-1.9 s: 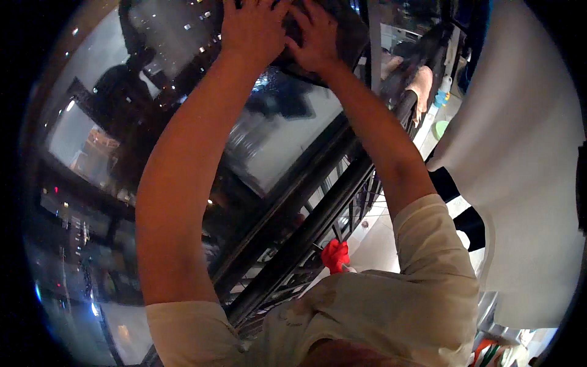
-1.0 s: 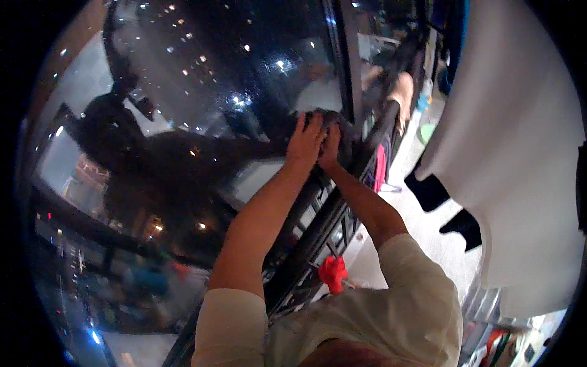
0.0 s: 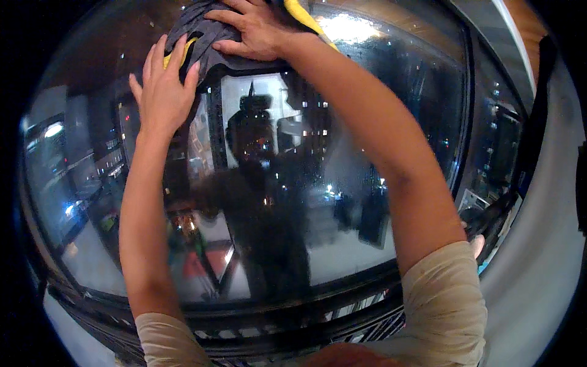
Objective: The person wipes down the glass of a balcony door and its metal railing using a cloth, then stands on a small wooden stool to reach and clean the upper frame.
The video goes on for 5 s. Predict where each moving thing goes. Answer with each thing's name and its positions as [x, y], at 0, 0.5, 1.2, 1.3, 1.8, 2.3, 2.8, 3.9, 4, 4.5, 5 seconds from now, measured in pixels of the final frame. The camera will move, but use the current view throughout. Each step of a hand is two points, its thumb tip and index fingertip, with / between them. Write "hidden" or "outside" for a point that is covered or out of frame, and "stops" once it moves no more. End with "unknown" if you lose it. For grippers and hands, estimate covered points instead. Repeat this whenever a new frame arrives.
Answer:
gray and yellow cleaning cloth: [234, 32] [395, 27] [242, 35] [219, 42] [297, 58] [345, 83] [213, 188] [295, 93] [295, 105] [324, 115] [323, 166]
left hand: [192, 59]/[186, 30] [364, 16]/outside [173, 8]/outside [155, 53]/[145, 31] [232, 57]/[227, 27] [301, 103]/[303, 68] [199, 237]/[179, 212] [232, 100]/[214, 72] [244, 130]/[226, 100] [284, 143]/[280, 110] [255, 187]/[269, 149]
right hand: [219, 43]/[213, 8] [372, 19]/outside outside [169, 39]/[177, 8] [263, 44]/[268, 10] [337, 90]/[338, 53] [202, 211]/[177, 190] [244, 69]/[235, 32] [259, 97]/[251, 62] [311, 120]/[305, 82] [329, 174]/[317, 146]

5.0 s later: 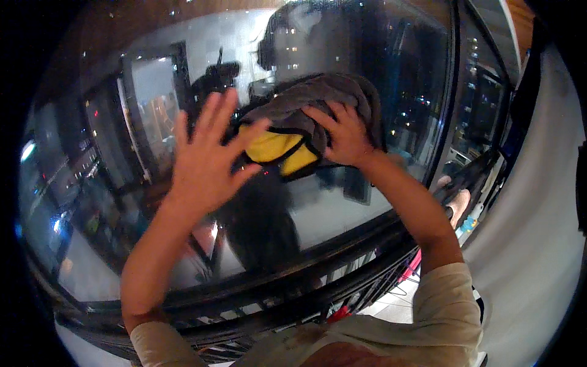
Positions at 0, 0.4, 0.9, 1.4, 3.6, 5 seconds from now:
gray and yellow cleaning cloth: [312, 124] outside [162, 2] [439, 29] [416, 118] [377, 217]
left hand: [242, 153]/[255, 109] [214, 135]/[222, 91] unknown
right hand: [318, 132]/[305, 103] outside outside [410, 14]/[413, 3] [394, 88]/[404, 71] [359, 218]/[366, 207]

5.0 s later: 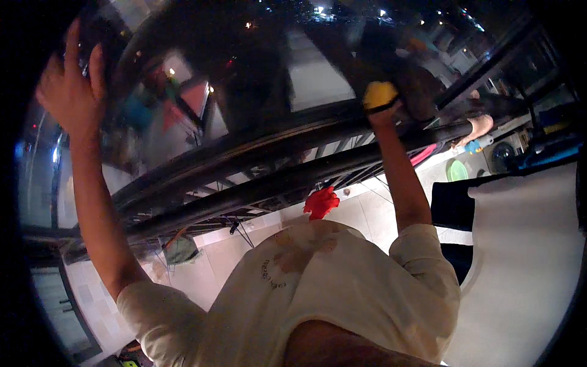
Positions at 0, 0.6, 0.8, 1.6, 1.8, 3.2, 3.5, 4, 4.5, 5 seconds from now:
gray and yellow cleaning cloth: [394, 94] [321, 44] [268, 104] [147, 65] [130, 74] [138, 190] [126, 200] [143, 202] [225, 168] [353, 134]
right hand: [372, 87]/[384, 78] [302, 64]/[300, 36] [262, 123]/[243, 110] [150, 97]/[116, 104] [136, 99]/[102, 105] [136, 208]/[124, 210] [120, 218]/[112, 213] [135, 224]/[127, 211] [209, 186]/[208, 161] [341, 145]/[329, 134]

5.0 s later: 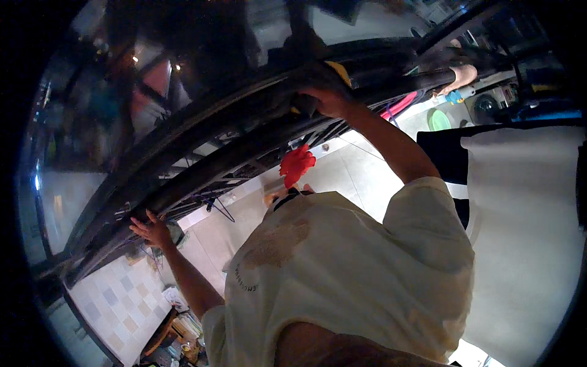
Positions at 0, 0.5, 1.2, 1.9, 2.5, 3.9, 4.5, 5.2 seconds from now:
gray and yellow cleaning cloth: [323, 84] [407, 67] [405, 78] [370, 80] [420, 59] [355, 104] [240, 146] [155, 194]
left hand: [149, 210]/[131, 217] [153, 214]/[135, 212] [150, 210]/[129, 212] [158, 207]/[133, 205] [157, 211]/[140, 208] [151, 211]/[134, 210] [155, 206]/[134, 211] [154, 224]/[137, 222]
right hand: [310, 98]/[295, 88] [396, 66]/[398, 61] [434, 74]/[431, 59] [359, 68]/[345, 43] [451, 37]/[456, 29] [353, 100]/[362, 91] [232, 171]/[224, 146] [155, 211]/[140, 203]

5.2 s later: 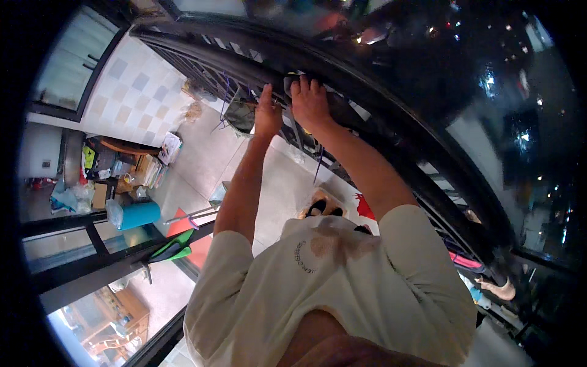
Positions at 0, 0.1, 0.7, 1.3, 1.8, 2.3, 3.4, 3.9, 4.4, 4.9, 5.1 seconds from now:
gray and yellow cleaning cloth: [312, 96] [305, 91] [365, 140] [461, 226] [488, 258] [498, 276] [458, 261] [467, 257] [475, 254] [480, 237] [482, 233]
left hand: [277, 105]/[269, 86] [278, 110]/[269, 89] [329, 117]/[332, 101] [373, 128]/[367, 123] [354, 119]/[349, 114] [325, 109]/[326, 106] [343, 110]/[341, 102] [346, 108]/[339, 99] [349, 93]/[347, 76] [342, 61]/[355, 48] [357, 58]/[355, 43]
right hand: [293, 102]/[295, 83] [288, 97]/[286, 78] [348, 150]/[348, 125] [450, 219]/[466, 212] [493, 258]/[501, 261] [503, 277]/[508, 282] [484, 245]/[491, 248] [485, 246]/[493, 247] [498, 242]/[503, 244] [503, 226]/[513, 234] [499, 232]/[509, 237]

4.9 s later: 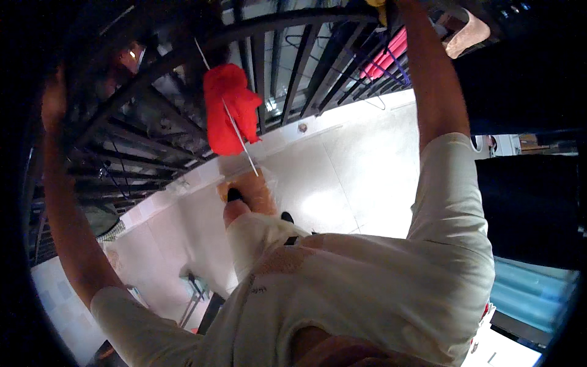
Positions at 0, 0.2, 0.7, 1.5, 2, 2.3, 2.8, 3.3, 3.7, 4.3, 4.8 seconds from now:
gray and yellow cleaning cloth: [379, 7] outside outside [371, 185] [390, 222] [411, 223] [434, 244] [449, 239] [450, 246] [476, 229] [488, 188]
left hand: [61, 82]/[63, 63] [71, 64]/[69, 61] [65, 67]/[63, 72] [79, 48]/[76, 51] [89, 68]/[91, 49] [379, 294]/[384, 287] [535, 283]/[546, 277] [553, 229]/[559, 221] [546, 220]/[550, 216] [543, 210]/[544, 203] [522, 187]/[525, 181]
right hand: outside outside outside [413, 171]/[389, 141] [416, 219]/[402, 202] [432, 220]/[418, 206] [450, 243]/[442, 229] [459, 244]/[454, 229] [457, 253]/[454, 240] [481, 233]/[478, 223] [493, 191]/[487, 184]

